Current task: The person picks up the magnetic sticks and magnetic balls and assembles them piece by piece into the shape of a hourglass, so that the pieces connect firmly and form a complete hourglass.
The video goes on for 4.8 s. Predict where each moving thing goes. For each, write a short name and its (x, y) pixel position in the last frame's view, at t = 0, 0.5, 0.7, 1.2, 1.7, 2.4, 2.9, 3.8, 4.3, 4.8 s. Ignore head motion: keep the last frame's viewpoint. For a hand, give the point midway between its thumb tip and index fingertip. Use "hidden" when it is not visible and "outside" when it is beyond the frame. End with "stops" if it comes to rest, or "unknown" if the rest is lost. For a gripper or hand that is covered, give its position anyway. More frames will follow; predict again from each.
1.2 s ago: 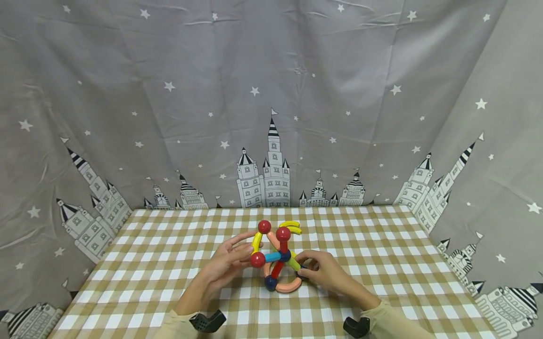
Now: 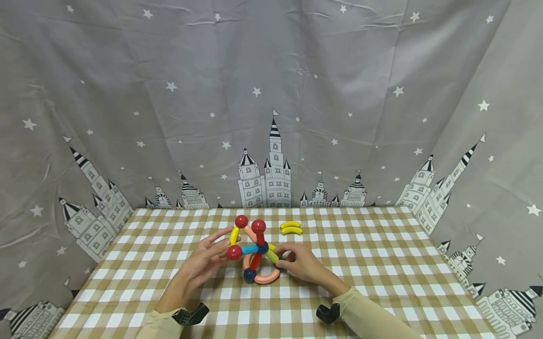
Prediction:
yellow curved magnetic stick: (292, 230) (292, 230) (292, 230) (292, 230) (291, 231) (292, 236) (293, 237) (295, 236) (300, 240) (302, 245)
right hand: (264, 259) (271, 248) (280, 235) (284, 230) (282, 230) (284, 236) (282, 237) (285, 236) (285, 236) (286, 241)

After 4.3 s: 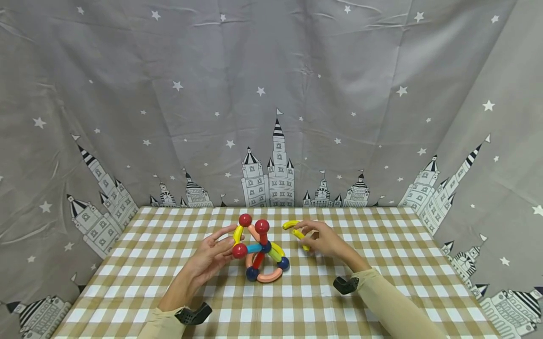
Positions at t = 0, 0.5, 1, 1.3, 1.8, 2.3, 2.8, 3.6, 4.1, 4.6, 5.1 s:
yellow curved magnetic stick: (302, 238) (304, 244) (301, 237) (293, 226) (277, 212) (268, 206) (265, 207) (267, 211) stops
right hand: (288, 235) (289, 240) (286, 233) (278, 222) (263, 208) (254, 202) (251, 203) (253, 208) stops

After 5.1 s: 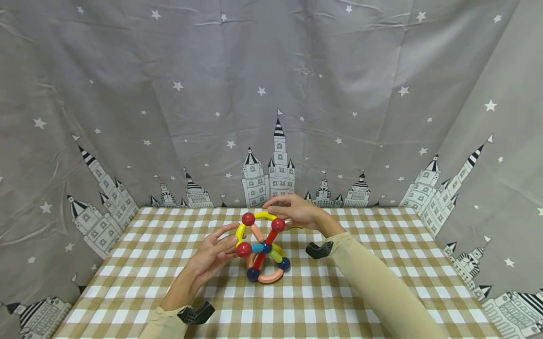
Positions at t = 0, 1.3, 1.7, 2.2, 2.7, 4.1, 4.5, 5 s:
yellow curved magnetic stick: (294, 227) (294, 227) (294, 224) (292, 225) (294, 222) (302, 231) (298, 238) (292, 240)
right hand: (256, 209) (280, 219) (279, 222) (280, 225) (282, 223) (286, 226) (283, 233) (279, 234)

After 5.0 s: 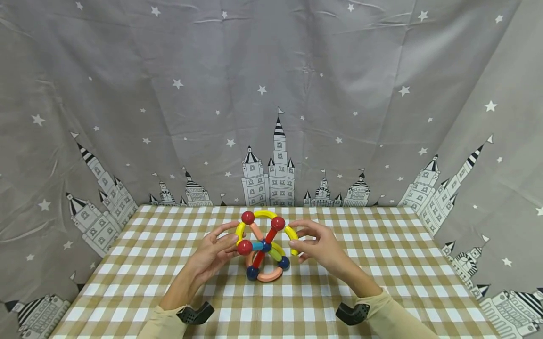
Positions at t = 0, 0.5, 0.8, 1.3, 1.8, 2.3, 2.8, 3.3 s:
yellow curved magnetic stick: (294, 239) (291, 239) (287, 242) (277, 244) (271, 242) (272, 242) (278, 240) (280, 239)
right hand: (279, 233) (277, 235) (276, 238) (267, 238) (262, 237) (263, 237) (271, 235) (272, 233)

